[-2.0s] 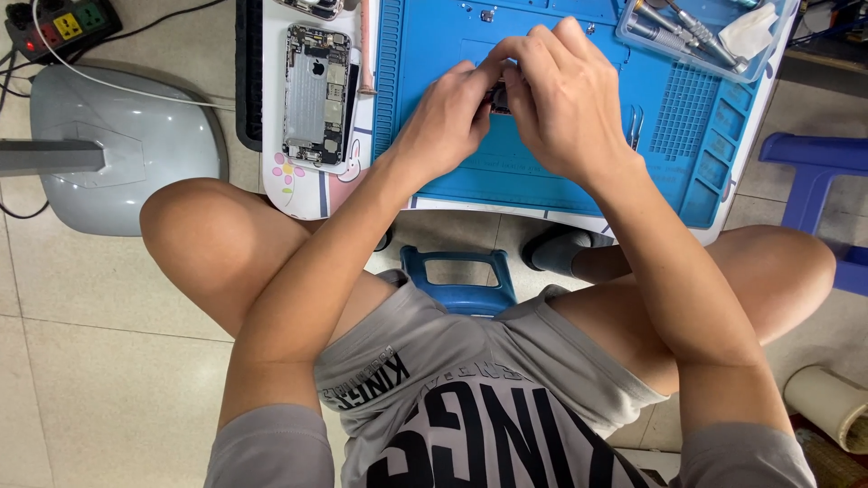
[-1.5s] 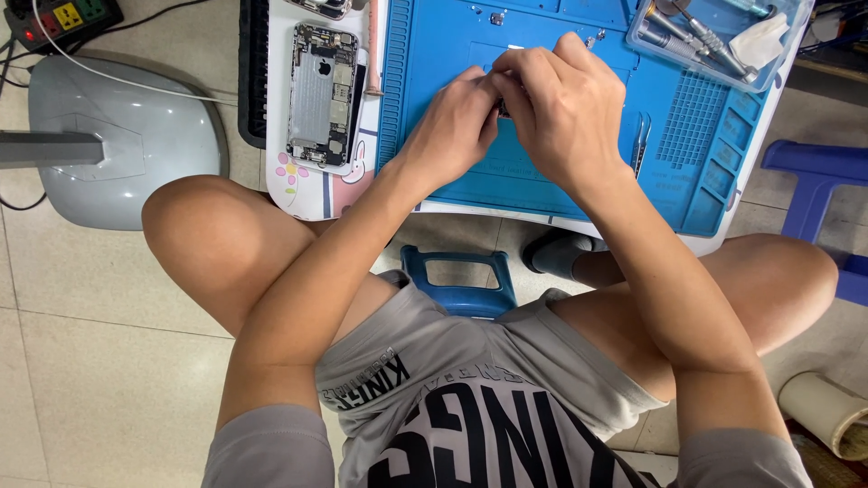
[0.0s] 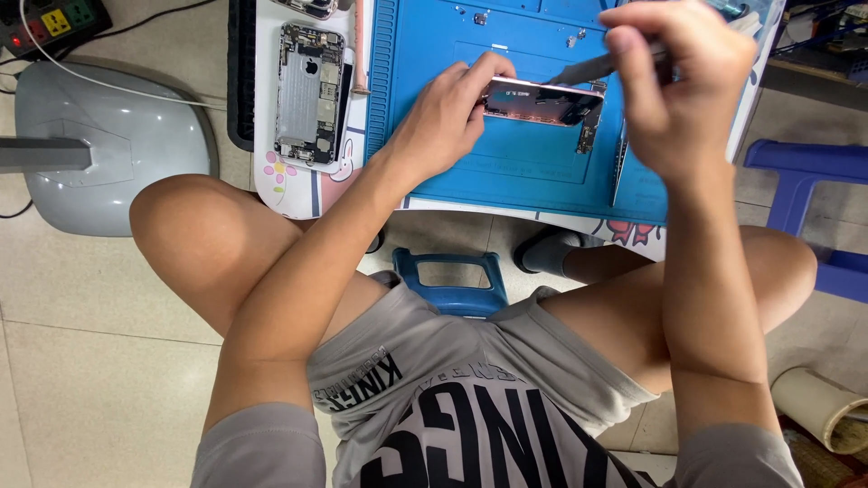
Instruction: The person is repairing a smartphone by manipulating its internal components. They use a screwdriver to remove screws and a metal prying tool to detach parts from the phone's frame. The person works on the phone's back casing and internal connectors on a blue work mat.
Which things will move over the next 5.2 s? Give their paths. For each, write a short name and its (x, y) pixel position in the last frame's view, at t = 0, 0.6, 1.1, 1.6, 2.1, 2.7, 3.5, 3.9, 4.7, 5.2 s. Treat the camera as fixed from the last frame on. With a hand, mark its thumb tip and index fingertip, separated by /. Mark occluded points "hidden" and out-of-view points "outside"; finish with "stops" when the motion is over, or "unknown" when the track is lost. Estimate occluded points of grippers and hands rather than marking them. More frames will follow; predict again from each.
rose-gold phone back casing: (540, 103) (548, 97) (561, 87) (566, 116) (538, 112) (537, 114) (531, 113) (532, 111) (536, 106) (550, 87)
silver precision screwdriver: (604, 65) (710, 16) hidden hidden hidden hidden hidden hidden hidden hidden
left hand: (475, 112)/(508, 81) (492, 105)/(519, 61) (505, 92)/(523, 32) (506, 121)/(529, 69) (487, 119)/(507, 64) (483, 121)/(508, 77) (487, 115)/(507, 75) (484, 115)/(506, 74) (482, 108)/(503, 65) (487, 89)/(507, 43)
right hand: (621, 23)/(608, 25) (734, 27)/(731, 9) (676, 41)/(664, 50) (505, 150)/(513, 149) (492, 148)/(498, 144) (492, 147)/(500, 146) (508, 148)/(512, 148) (518, 146)/(514, 150) (517, 135)/(523, 142) (538, 116)/(548, 104)

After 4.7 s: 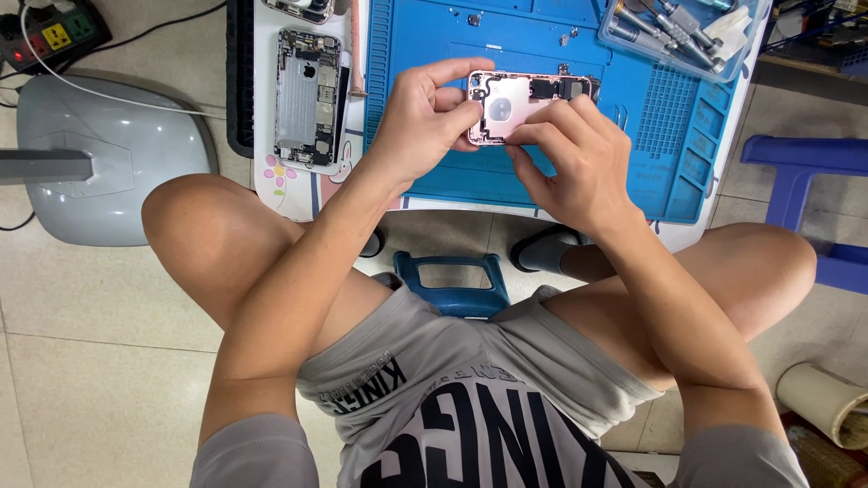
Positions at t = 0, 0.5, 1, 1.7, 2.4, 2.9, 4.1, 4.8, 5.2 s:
rose-gold phone back casing: (532, 104) (545, 85) (554, 93) (552, 105) (543, 100) (533, 101) (529, 108) (518, 136) (522, 136)
left hand: (479, 108)/(498, 65) (483, 88)/(501, 43) (515, 126)/(510, 47) (500, 129)/(505, 76) (496, 122)/(498, 61) (486, 90)/(485, 59) (478, 85)/(476, 55) (501, 165)/(470, 88) (505, 165)/(475, 94)
right hand: (514, 133)/(520, 140) (534, 114)/(543, 101) (554, 118)/(549, 131) (554, 122)/(544, 133) (552, 123)/(538, 136) (527, 126)/(530, 139) (549, 166)/(557, 116) (820, 108)/(845, 90) (767, 168)/(757, 165)

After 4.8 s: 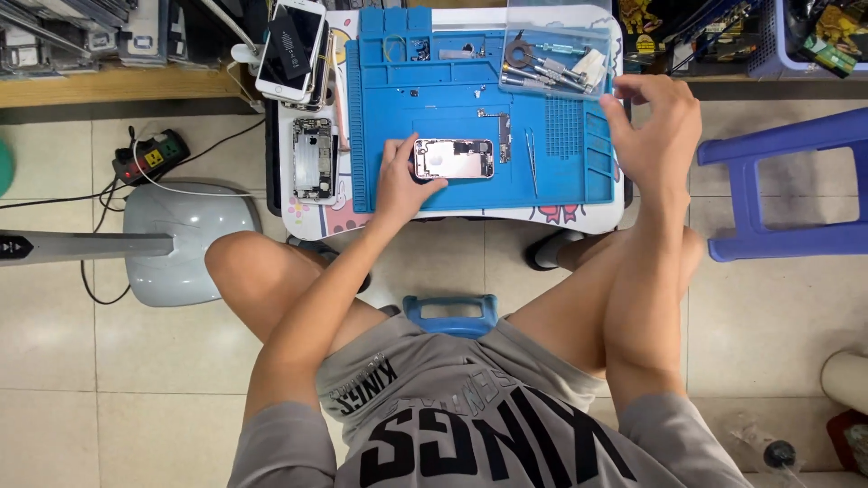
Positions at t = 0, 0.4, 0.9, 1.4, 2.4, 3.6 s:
right hand: (607, 97)/(614, 84) (598, 140)/(594, 141) (488, 265)/(487, 263) (440, 201)/(442, 191) (438, 192)/(443, 179) (470, 211)/(486, 216)

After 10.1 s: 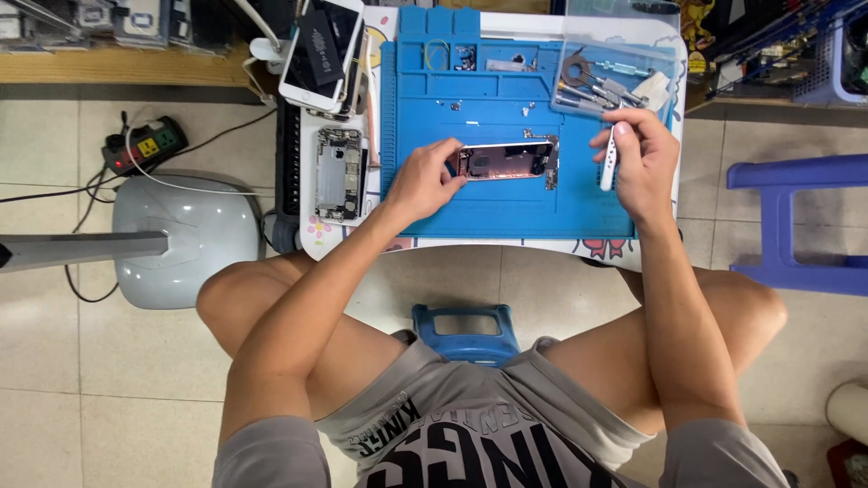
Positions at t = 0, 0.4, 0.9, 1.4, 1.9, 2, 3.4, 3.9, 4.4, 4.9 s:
metal tweezers: (609, 159) (623, 137) (648, 135) (637, 142) (636, 142) (635, 142) (634, 142) (644, 135) (540, 168) (513, 173)
right hand: (619, 121)/(604, 117) (608, 138)/(606, 128) (624, 130)/(623, 129) (618, 141)/(616, 137) (617, 141)/(614, 136) (617, 140)/(614, 136) (615, 140)/(612, 137) (610, 135)/(607, 131) (507, 170)/(507, 165) (488, 173)/(487, 171)

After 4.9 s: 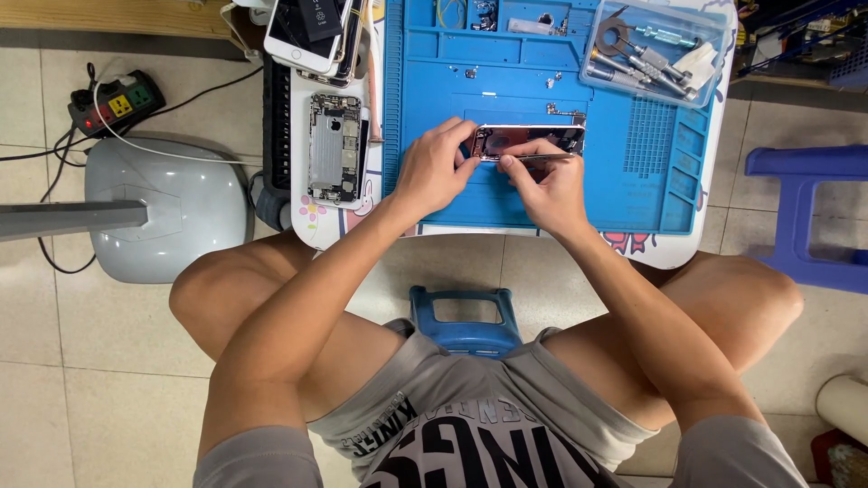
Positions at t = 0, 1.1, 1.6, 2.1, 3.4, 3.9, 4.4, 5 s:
metal tweezers: (534, 157) (529, 155) (528, 156) (519, 163) (544, 149) (550, 142) (534, 170) (534, 173)
left hand: (473, 159)/(479, 135) (475, 160)/(483, 143) (474, 161)/(481, 146) (475, 160)/(482, 143) (481, 157)/(488, 152) stops

